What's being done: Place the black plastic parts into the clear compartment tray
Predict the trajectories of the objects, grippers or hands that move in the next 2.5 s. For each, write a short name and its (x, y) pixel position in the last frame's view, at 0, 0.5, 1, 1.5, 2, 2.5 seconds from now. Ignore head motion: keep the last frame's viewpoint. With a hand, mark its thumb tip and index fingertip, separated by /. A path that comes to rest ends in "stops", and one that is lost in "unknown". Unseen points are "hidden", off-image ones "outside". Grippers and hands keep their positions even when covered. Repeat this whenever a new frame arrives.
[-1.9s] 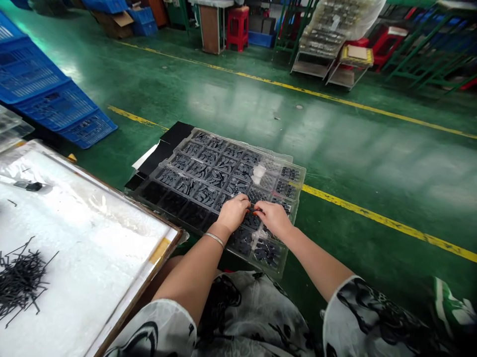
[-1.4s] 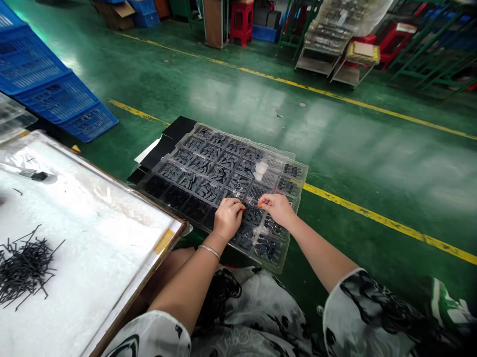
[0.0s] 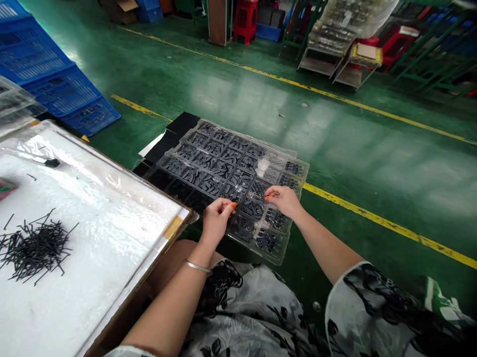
small black plastic part: (265, 197) (257, 202) (249, 206) (260, 203) hidden hidden
left hand: (235, 205)/(234, 208) (226, 221)/(226, 227) (223, 219)/(224, 226) (222, 219)/(223, 227) (219, 230)/(222, 236) outside
right hand: (266, 199)/(265, 197) (267, 201)/(261, 207) (254, 204)/(250, 208) (264, 200)/(260, 203) (261, 201)/(261, 197) outside/(9, 322)

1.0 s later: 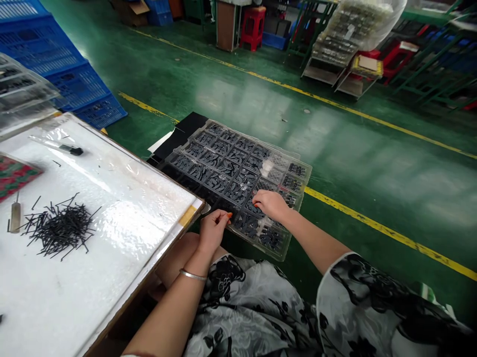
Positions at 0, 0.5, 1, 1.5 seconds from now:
small black plastic part: (254, 204) (265, 201) hidden hidden
left hand: (230, 214)/(230, 221) (229, 214)/(229, 222) (226, 224)/(228, 230) outside
right hand: (259, 202)/(255, 206) (268, 199)/(264, 202) (266, 199)/(266, 196) (42, 301)/(52, 285)

